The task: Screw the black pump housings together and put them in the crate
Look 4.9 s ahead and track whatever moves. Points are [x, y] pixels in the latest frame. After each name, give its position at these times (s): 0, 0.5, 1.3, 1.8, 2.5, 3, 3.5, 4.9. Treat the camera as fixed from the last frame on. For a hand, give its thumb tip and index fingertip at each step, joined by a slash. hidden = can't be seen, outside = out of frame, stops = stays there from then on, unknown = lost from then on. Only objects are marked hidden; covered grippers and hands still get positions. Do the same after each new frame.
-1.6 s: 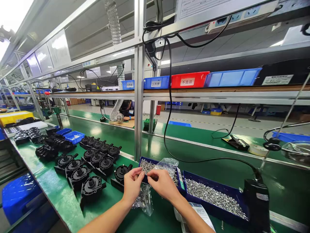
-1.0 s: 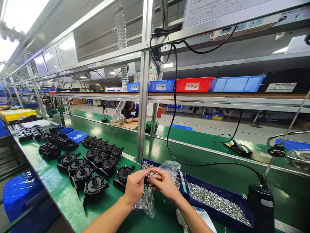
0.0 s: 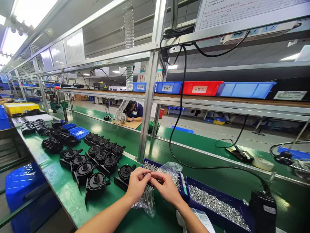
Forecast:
handful of silver screws: [149, 175] [148, 173] [150, 175] hidden hidden [146, 179] [146, 183] hidden
left hand: [151, 174]/[152, 173] [148, 170]/[147, 171] [149, 172]/[151, 170] [154, 184]/[153, 186] [145, 172]/[151, 176] [137, 164]/[147, 166] [138, 164]/[148, 165] unknown
right hand: [149, 178]/[146, 176] [151, 177]/[147, 173] [152, 176]/[149, 170] [132, 178]/[130, 180] [147, 172]/[149, 171] [156, 172]/[154, 175] [151, 188]/[146, 191] [108, 183]/[106, 185]

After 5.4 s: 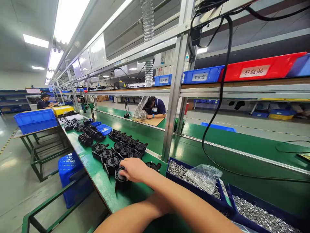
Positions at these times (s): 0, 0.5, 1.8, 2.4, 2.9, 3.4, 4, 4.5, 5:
black pump housing: [122, 177] [138, 186] stops
handful of silver screws: hidden hidden [174, 184] [179, 184] [181, 180] [182, 181] [181, 181] [182, 183] [179, 182]
right hand: [121, 175]/[123, 171] [162, 168]/[163, 168] [184, 190]/[177, 189] [186, 187]/[179, 183] [188, 185]/[184, 184] [189, 182]/[184, 176] [187, 183]/[184, 176] [184, 183]/[182, 178] [155, 174]/[150, 176]

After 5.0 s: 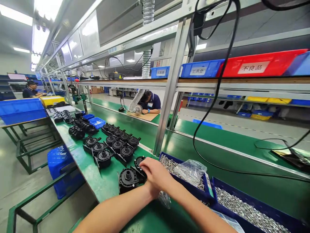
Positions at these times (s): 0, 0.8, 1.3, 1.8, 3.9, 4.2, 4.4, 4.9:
handful of silver screws: [168, 175] [164, 174] [166, 182] [166, 177] hidden hidden [163, 174] [165, 174]
right hand: [145, 168]/[141, 170] [164, 170]/[164, 172] [171, 182]/[169, 183] [176, 181]/[167, 176] [124, 169]/[124, 172] [150, 157]/[149, 156] [168, 167]/[169, 165] [166, 171]/[168, 171]

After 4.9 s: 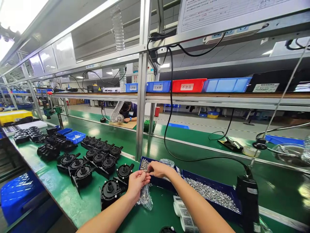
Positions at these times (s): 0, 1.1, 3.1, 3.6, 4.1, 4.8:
right hand: [147, 174]/[149, 173] [153, 173]/[151, 175] [97, 202]/[98, 195] [148, 162]/[150, 161] unknown

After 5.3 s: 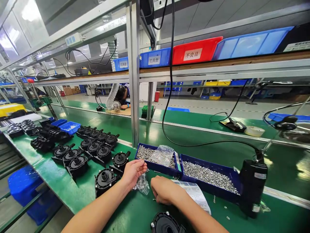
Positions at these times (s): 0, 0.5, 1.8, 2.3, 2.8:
handful of silver screws: [143, 169] [146, 166] [150, 170] [150, 162] [161, 150]
left hand: [145, 160]/[145, 162] [149, 164]/[148, 165] [150, 169]/[149, 168] [150, 171]/[146, 166] [87, 155]/[84, 156]
right hand: [163, 201]/[160, 201] [157, 170]/[151, 168] [151, 172]/[151, 168] [156, 166]/[151, 162] [163, 151]/[157, 149]

